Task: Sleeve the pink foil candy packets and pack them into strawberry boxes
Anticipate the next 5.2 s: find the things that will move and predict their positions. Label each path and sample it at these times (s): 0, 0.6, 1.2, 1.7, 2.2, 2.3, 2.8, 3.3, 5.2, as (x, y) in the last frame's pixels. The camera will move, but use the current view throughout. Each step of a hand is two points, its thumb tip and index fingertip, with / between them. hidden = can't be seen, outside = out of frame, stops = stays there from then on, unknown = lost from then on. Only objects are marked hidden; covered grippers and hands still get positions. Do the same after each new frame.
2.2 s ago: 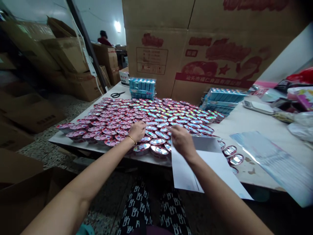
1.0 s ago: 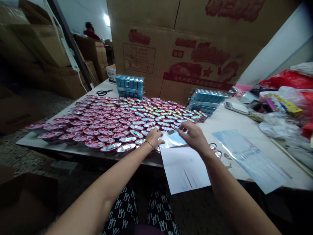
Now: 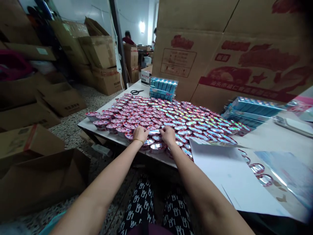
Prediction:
holographic sticker sheet: (213, 142) (213, 142) (212, 144) (227, 149) (215, 149) (215, 143) stops
holographic sticker strip: hidden hidden hidden hidden (212, 138) (201, 134) (162, 126) (155, 126) (155, 127)
left hand: (149, 130)/(148, 134) (147, 134)/(150, 133) (198, 146)/(198, 144) (201, 158)/(203, 155) (202, 155)/(201, 149) (199, 146)/(196, 142) (154, 126)/(155, 130) (150, 126)/(150, 129) unknown
right hand: (161, 130)/(161, 133) (162, 132)/(159, 132) (207, 138)/(203, 135) (205, 143)/(201, 143) (217, 134)/(216, 136) (210, 131)/(210, 133) (169, 125)/(170, 127) (161, 123)/(163, 125) (162, 129)/(158, 129)

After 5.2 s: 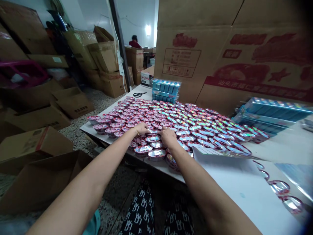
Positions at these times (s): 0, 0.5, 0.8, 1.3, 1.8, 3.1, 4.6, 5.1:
holographic sticker sheet: (224, 153) (224, 153) (224, 153) (224, 153) (224, 153) (227, 162) (218, 153) (218, 153)
holographic sticker strip: hidden hidden hidden hidden hidden (218, 146) (146, 128) hidden
right hand: (161, 134)/(158, 134) (161, 134)/(158, 135) (159, 134)/(159, 135) (160, 135)/(159, 135) (171, 129)/(166, 126) (225, 142)/(226, 146) (154, 126)/(153, 125) (201, 127)/(197, 126)

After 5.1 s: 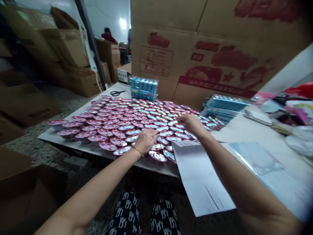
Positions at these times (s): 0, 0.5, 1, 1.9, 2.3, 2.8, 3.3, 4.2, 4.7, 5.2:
holographic sticker sheet: (192, 143) (197, 149) (197, 149) (199, 147) (199, 143) stops
holographic sticker strip: hidden hidden hidden (206, 134) (165, 139) (134, 147) (127, 148) (107, 144) (104, 142) (107, 145)
left hand: (159, 135)/(160, 132) (186, 166)/(189, 161) (187, 166)/(190, 161) (187, 165)/(190, 160) (161, 146)/(161, 144) (122, 155)/(127, 155) (118, 152)/(116, 153) (99, 141)/(98, 140) (96, 140)/(97, 138) (100, 142)/(103, 140)
right hand: (178, 122)/(175, 122) (194, 143)/(190, 142) (197, 143)/(192, 141) (213, 134)/(213, 137) (170, 135)/(173, 138) (137, 144)/(141, 146) (133, 145)/(135, 146) (116, 142)/(116, 147) (111, 144)/(112, 148) (115, 146)/(114, 150)

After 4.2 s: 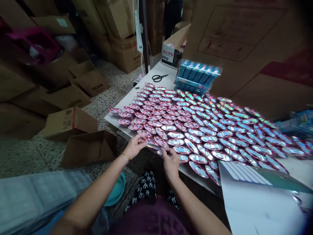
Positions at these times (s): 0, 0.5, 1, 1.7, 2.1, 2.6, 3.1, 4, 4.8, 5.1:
holographic sticker sheet: (259, 176) (259, 176) (259, 176) (259, 176) (259, 176) (222, 155) (215, 147) (208, 138) stops
white backing paper sheet: (262, 210) (262, 210) (262, 210) (262, 210) (262, 210) (233, 188) (228, 173) stops
holographic sticker strip: (154, 147) (150, 142) (151, 143) (151, 142) (164, 142) hidden hidden hidden hidden hidden
holographic sticker strip: hidden hidden hidden hidden hidden hidden (224, 136) (199, 127) (180, 124) (181, 125)
left hand: (148, 144)/(146, 141) (144, 139)/(145, 136) (146, 138)/(148, 137) (140, 142)/(147, 141) (161, 143)/(167, 143) (219, 152)/(221, 150) (209, 145)/(216, 142) (189, 123)/(191, 129) (177, 121)/(176, 123) (176, 121)/(176, 122)
right hand: (162, 149)/(161, 152) (157, 147)/(156, 149) (158, 146)/(157, 149) (155, 153)/(154, 146) (267, 174)/(287, 181) (238, 164)/(241, 164) (235, 140)/(226, 132) (214, 126)/(210, 130) (186, 128)/(184, 129) (187, 129)/(186, 129)

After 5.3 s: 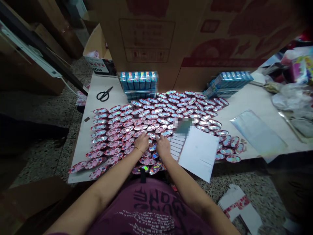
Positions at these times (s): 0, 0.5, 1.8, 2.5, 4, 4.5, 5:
holographic sticker sheet: (180, 138) (183, 141) (181, 144) (181, 141) stops
holographic sticker strip: hidden hidden (172, 133) (162, 129) hidden hidden hidden
left hand: (148, 139)/(150, 136) (180, 143)/(176, 135) (171, 139)/(168, 137) (161, 132)/(159, 133) (174, 138)/(170, 136) (177, 143)/(174, 138) (177, 142)/(176, 137)
right hand: (159, 141)/(156, 136) (185, 138)/(182, 134) (176, 128)/(178, 132) (165, 130)/(170, 131) (180, 127)/(177, 125) (182, 134)/(177, 131) (193, 129)/(190, 129)

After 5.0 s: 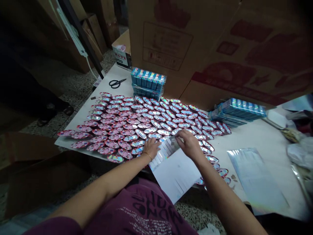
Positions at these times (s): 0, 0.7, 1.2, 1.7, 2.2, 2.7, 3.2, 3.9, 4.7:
holographic sticker sheet: (165, 150) (168, 145) (168, 145) (168, 145) (164, 153) (165, 152) (166, 151) (160, 149) (172, 148)
holographic sticker strip: (172, 138) (141, 127) (145, 126) (145, 125) hidden hidden hidden hidden hidden
holographic sticker strip: hidden hidden hidden hidden hidden hidden (176, 139) (154, 128) (168, 155)
left hand: (160, 148)/(161, 143) (137, 127)/(137, 131) (141, 124)/(140, 127) (139, 130)/(142, 128) (163, 152)/(166, 143) (163, 152)/(167, 146) (163, 152)/(167, 146) (148, 127)/(149, 131) (160, 161)/(162, 157)
right hand: (175, 138)/(173, 138) (147, 124)/(147, 126) (150, 125)/(150, 126) (155, 128)/(152, 124) (173, 141)/(169, 137) (173, 141)/(169, 137) (178, 139)/(177, 140) (159, 127)/(160, 129) (177, 150)/(177, 150)

